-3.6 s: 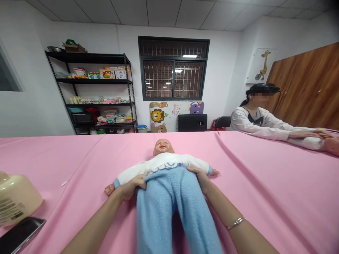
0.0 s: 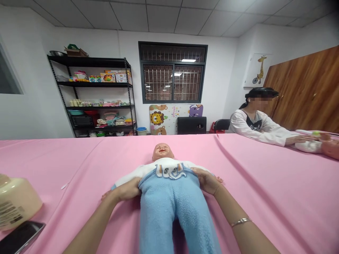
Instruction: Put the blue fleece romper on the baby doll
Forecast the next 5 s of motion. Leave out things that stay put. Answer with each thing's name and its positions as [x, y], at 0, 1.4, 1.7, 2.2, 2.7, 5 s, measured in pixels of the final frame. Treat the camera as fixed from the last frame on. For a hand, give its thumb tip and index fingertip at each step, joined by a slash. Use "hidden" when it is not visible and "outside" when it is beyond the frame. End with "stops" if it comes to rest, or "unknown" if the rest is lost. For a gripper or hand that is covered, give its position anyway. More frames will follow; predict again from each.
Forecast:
blue fleece romper: [172, 199] [172, 199] [172, 199] [172, 199] [172, 199] [164, 209]
right hand: [192, 168]/[193, 169] [188, 166]/[189, 164] [185, 167]/[187, 164] [185, 169]/[187, 164] [192, 162]/[193, 164] [134, 183]/[131, 172]

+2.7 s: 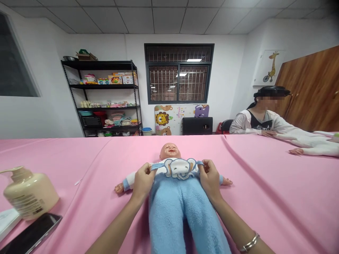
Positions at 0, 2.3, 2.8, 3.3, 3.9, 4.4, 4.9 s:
baby doll: [170, 152] [167, 151] [158, 159] [165, 157] [171, 153] stops
blue fleece romper: [180, 199] [173, 208] [170, 195] [174, 196] [178, 196] [174, 198] [172, 196]
left hand: [157, 167]/[151, 174] [159, 176]/[162, 166] [145, 169]/[143, 161] [124, 167]/[121, 164] [137, 165]/[139, 165] [154, 172]/[148, 175] [155, 169]/[154, 168]
right hand: [200, 163]/[201, 165] [143, 181]/[140, 171] [157, 154]/[161, 144] unknown

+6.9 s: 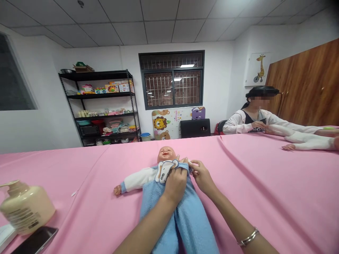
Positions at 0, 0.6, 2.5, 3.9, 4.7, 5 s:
blue fleece romper: [180, 210] [180, 205] [168, 197] [172, 194] [171, 194] [172, 192]
left hand: [184, 172]/[187, 159] [186, 178]/[186, 161] [158, 175]/[154, 178] [150, 173]/[151, 178] [150, 174]/[151, 178] [154, 174]/[152, 181]
right hand: [194, 172]/[185, 162] [189, 167]/[188, 165] [186, 172]/[194, 182] outside [181, 170]/[181, 169] [189, 168]/[192, 176]

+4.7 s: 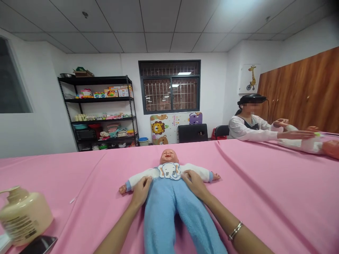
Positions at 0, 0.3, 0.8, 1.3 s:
left hand: [152, 178]/[152, 182] [156, 178]/[153, 185] [154, 179]/[153, 186] [156, 178]/[154, 174]
right hand: [182, 174]/[182, 173] [189, 172]/[192, 180] [190, 178]/[196, 182] [192, 173]/[192, 181]

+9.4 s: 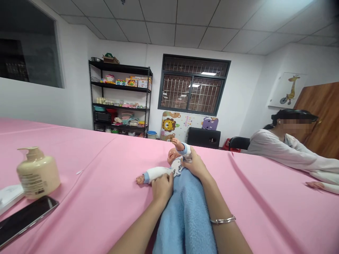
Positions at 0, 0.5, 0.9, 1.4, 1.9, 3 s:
blue fleece romper: [185, 201] [176, 194] [172, 191] stops
left hand: [172, 173]/[171, 181] [161, 165]/[154, 162] [152, 169]/[152, 161] [152, 169]/[153, 165] [153, 168]/[156, 161] [159, 164]/[158, 164]
right hand: [182, 161]/[189, 147] [180, 166]/[185, 159] [205, 163]/[216, 164] [205, 171]/[224, 175] [208, 175]/[223, 175] [186, 168]/[188, 171]

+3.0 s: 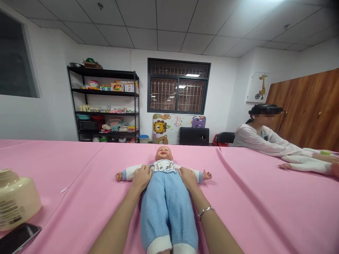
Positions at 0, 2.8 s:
blue fleece romper: [165, 195] [167, 207]

